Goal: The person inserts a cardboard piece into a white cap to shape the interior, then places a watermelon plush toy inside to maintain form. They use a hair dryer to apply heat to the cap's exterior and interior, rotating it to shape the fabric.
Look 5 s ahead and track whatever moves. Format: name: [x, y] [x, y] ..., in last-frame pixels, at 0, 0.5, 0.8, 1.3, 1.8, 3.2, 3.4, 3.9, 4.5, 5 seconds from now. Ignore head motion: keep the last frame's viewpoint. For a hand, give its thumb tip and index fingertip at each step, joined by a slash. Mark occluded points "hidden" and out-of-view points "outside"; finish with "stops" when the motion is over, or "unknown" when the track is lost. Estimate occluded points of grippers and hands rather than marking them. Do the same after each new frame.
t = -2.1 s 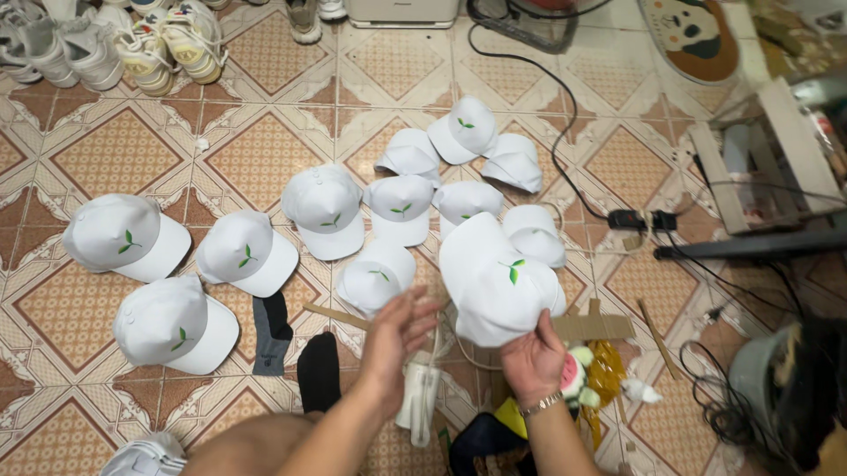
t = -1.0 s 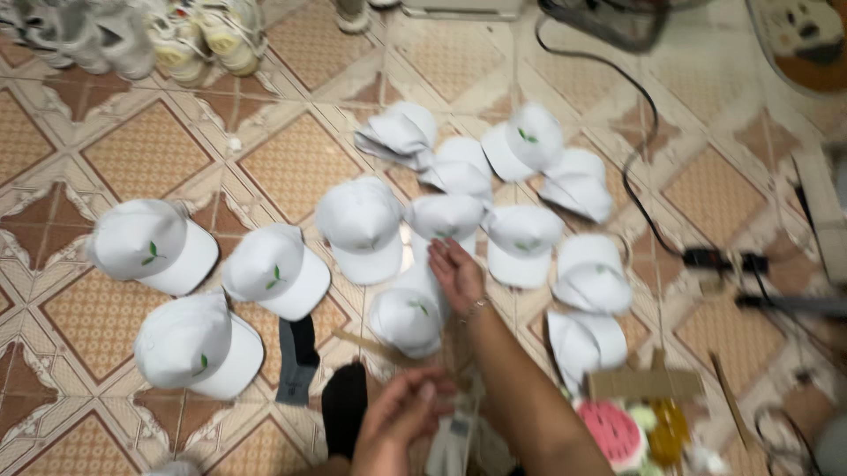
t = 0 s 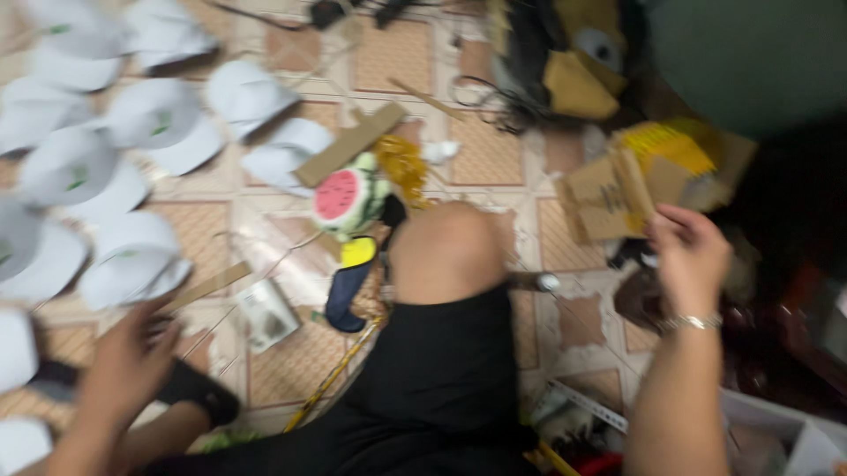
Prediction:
white cap with sprout logo: outside outside outside outside outside [118, 203] [96, 197] [202, 279] [262, 467] [267, 473]
watermelon plush toy: [347, 197] [347, 197] [347, 197] [347, 197] [347, 197] [331, 176] [340, 188] [382, 217] [289, 397] [251, 415]
left hand: [177, 330]/[169, 300] outside outside outside outside [108, 246]/[126, 243] [87, 241]/[82, 231] [110, 367]/[108, 330] outside outside
right hand: [658, 219]/[660, 210] [444, 162]/[444, 149] [201, 265]/[189, 240] [180, 331]/[157, 308] outside [318, 173]/[349, 193] [328, 175]/[344, 183] [314, 182]/[327, 89] [281, 376]/[252, 354] [268, 466]/[204, 462]

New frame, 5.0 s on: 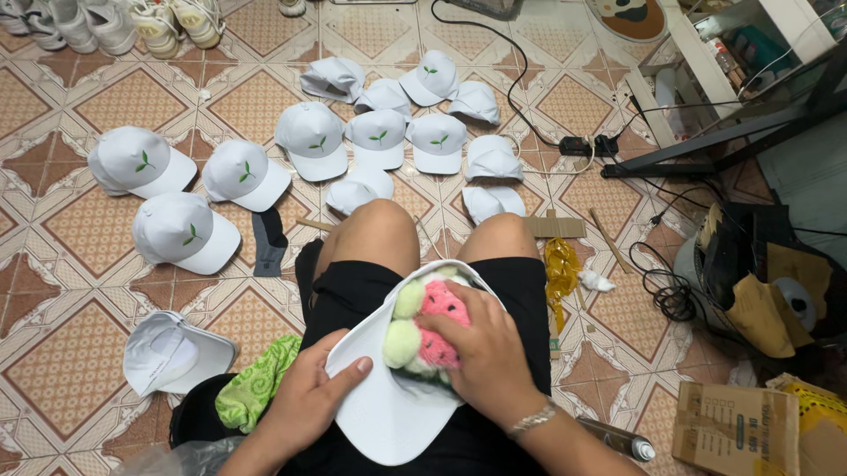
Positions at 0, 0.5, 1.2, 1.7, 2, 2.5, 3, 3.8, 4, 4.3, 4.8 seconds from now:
white cap with sprout logo: [404, 370] [435, 332] [401, 321] [411, 290] [433, 275] [459, 331] [445, 352] [453, 353] [436, 342] [443, 342] [431, 344]
watermelon plush toy: [434, 324] [446, 302] [382, 322] [398, 300] [408, 287] [434, 372] [433, 396] [400, 437] [407, 436] [407, 444] [405, 428]
navy and yellow cloth: [458, 323] [458, 323] [458, 323] [460, 324] [488, 226] [537, 245] [554, 224] [482, 385] [445, 376] [446, 370] [455, 341]
left hand: [368, 362]/[374, 352] [393, 385]/[395, 358] [390, 262]/[376, 256] [405, 238]/[391, 246] [383, 214]/[384, 220] [392, 423]/[410, 376] [437, 281]/[432, 284] [427, 308]/[431, 305] [402, 292]/[401, 300] [415, 292]/[421, 290] [394, 295]/[387, 306]
right hand: [431, 358]/[416, 318] [511, 322]/[509, 272] [441, 261]/[443, 245] [462, 304]/[473, 309] [524, 202]/[516, 207] [527, 278]/[531, 259] [549, 280]/[557, 256] [405, 367]/[417, 369] [394, 383]/[396, 350] [445, 423]/[433, 388] [401, 359]/[401, 340]

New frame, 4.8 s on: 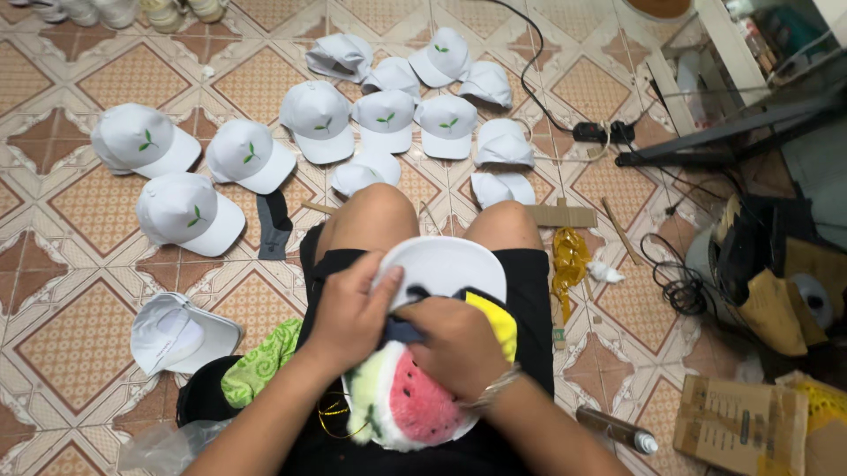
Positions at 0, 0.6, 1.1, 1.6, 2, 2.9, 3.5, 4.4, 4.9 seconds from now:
white cap with sprout logo: [434, 317] [429, 312] [439, 307] [436, 316] [440, 310] [370, 176] [371, 190] [373, 335] [395, 355]
watermelon plush toy: [408, 395] [439, 378] [438, 381] [432, 384] [424, 389] [426, 194] [404, 201] [458, 430] hidden
navy and yellow cloth: [457, 320] [423, 315] [435, 295] [415, 315] [430, 300] [401, 156] [384, 172] hidden hidden
brown patterned cloth: [492, 257] [492, 257] [492, 257] [492, 257] [492, 257] [492, 257] [486, 277] [449, 344] [480, 329]
left hand: [401, 272]/[394, 282] [387, 296]/[394, 302] [440, 242]/[446, 219] [430, 244]/[442, 230] [426, 250]/[438, 236] [317, 157]/[325, 155] [329, 171]/[331, 179] [355, 340]/[364, 322] [373, 354]/[368, 342]
right hand: [405, 331]/[406, 314] [451, 316]/[445, 303] [447, 342]/[427, 316] [431, 335]/[422, 316] [412, 345]/[406, 334] [549, 213]/[553, 212] [480, 276]/[487, 283] [419, 389]/[418, 321] [422, 388]/[406, 358]

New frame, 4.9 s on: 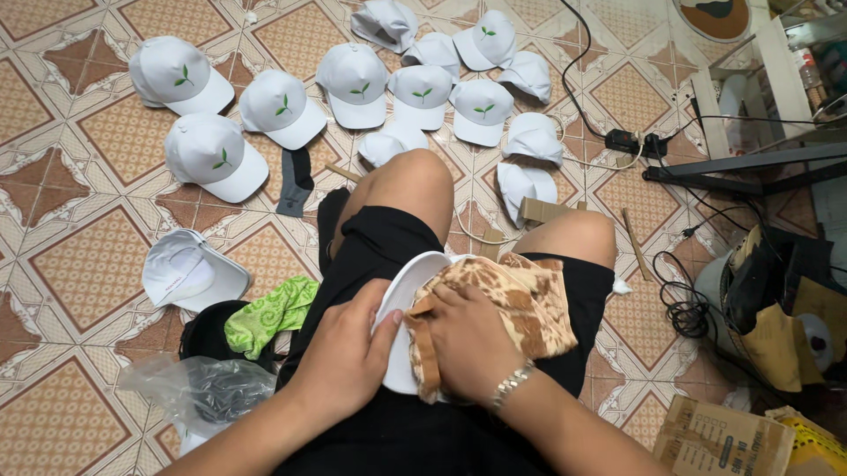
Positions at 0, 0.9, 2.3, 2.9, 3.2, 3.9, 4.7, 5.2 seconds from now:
white cap with sprout logo: [417, 317] [408, 326] [408, 360] [403, 342] [405, 333] [419, 336] [416, 329] [424, 335]
watermelon plush toy: hidden hidden hidden [518, 347] [517, 341] [514, 328] [513, 308] [513, 319]
brown patterned cloth: [496, 311] [478, 309] [492, 305] [482, 299] [481, 293] [491, 281] [460, 331] [467, 317]
left hand: [397, 312]/[393, 301] [390, 334]/[397, 306] [418, 290]/[411, 289] [398, 381]/[399, 368] [388, 380]/[392, 378] [392, 348]/[401, 322] [388, 354]/[397, 328] [390, 370]/[408, 307]
right hand: [432, 356]/[421, 326] [435, 339]/[435, 322] [440, 338]/[436, 309] [445, 359]/[416, 309] [434, 368]/[425, 313] [441, 383]/[425, 356] [432, 401]/[445, 369] [427, 370]/[439, 359]

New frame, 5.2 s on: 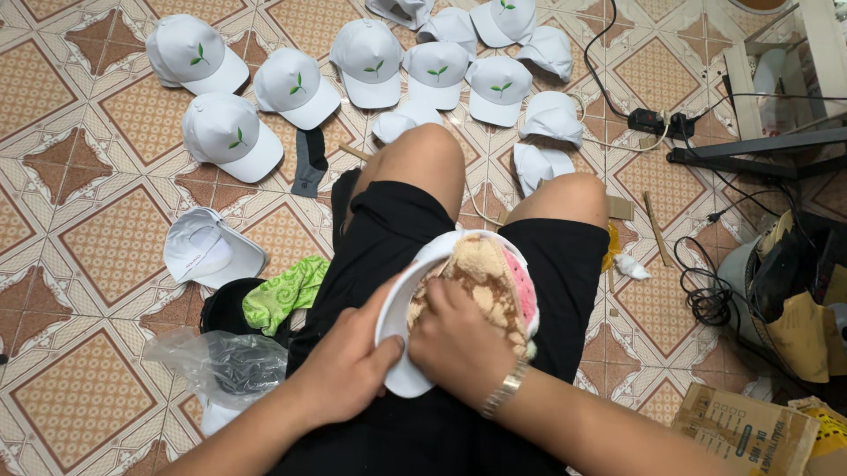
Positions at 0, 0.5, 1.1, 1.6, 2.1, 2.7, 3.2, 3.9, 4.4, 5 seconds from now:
white cap with sprout logo: [430, 307] [429, 308] [432, 314] [440, 310] [442, 320] [461, 287] [474, 331] [474, 340] [498, 260] [511, 255]
watermelon plush toy: [521, 291] [533, 299] [527, 276] [520, 278] hidden hidden hidden hidden hidden [454, 329]
brown patterned cloth: [474, 291] [475, 284] [465, 296] [473, 259] [457, 316] [525, 255] hidden hidden [468, 315] [486, 270]
left hand: [396, 341]/[414, 279] [397, 337]/[412, 287] [402, 344]/[419, 287] [430, 262]/[433, 258] [427, 283]/[434, 268] [434, 375]/[454, 281] [460, 428]/[509, 401] [446, 297]/[433, 250] [434, 277]/[436, 219] [463, 263]/[472, 248]
right hand: [433, 344]/[445, 333] [450, 354]/[424, 322] [459, 318]/[460, 303] [429, 312]/[433, 272] [436, 336]/[455, 262] [449, 309]/[475, 263] [493, 345]/[541, 282] [515, 321]/[517, 295] [515, 309]/[568, 283] [477, 268]/[491, 269]

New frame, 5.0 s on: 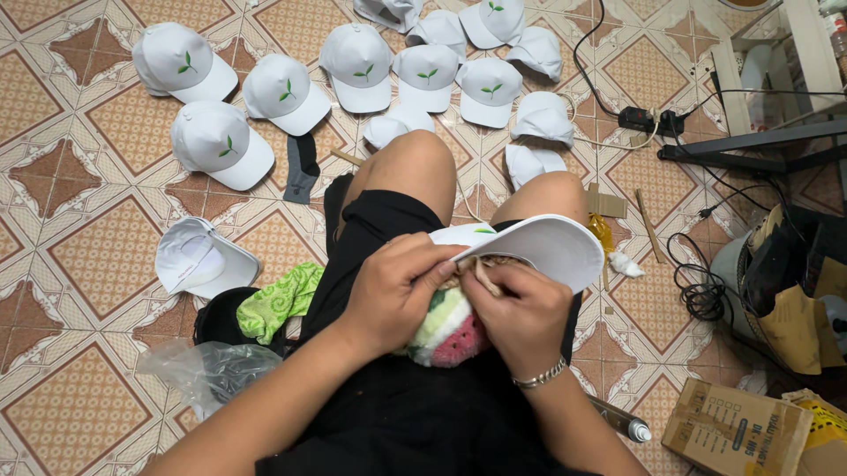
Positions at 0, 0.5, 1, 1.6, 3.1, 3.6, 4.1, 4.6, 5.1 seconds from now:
white cap with sprout logo: [503, 258] [501, 261] [488, 302] [490, 278] [469, 334] [459, 353] [587, 183] [443, 29] [425, 21]
watermelon plush toy: [447, 333] [438, 346] [441, 354] [444, 363] hidden hidden hidden hidden hidden
left hand: [455, 267]/[464, 252] [440, 276]/[449, 259] [449, 352]/[460, 316] [453, 316]/[482, 280] [438, 353]/[440, 337] [412, 354]/[400, 341] [423, 200]/[478, 184] [417, 77]/[421, 51] [390, 55]/[403, 41]
right hand: [469, 272]/[484, 273] [448, 329]/[451, 300] [433, 377]/[444, 356] [430, 365]/[441, 321] [504, 373]/[522, 354] [472, 353]/[521, 291] [600, 217]/[716, 165] [462, 213]/[467, 208] [445, 232]/[453, 237]

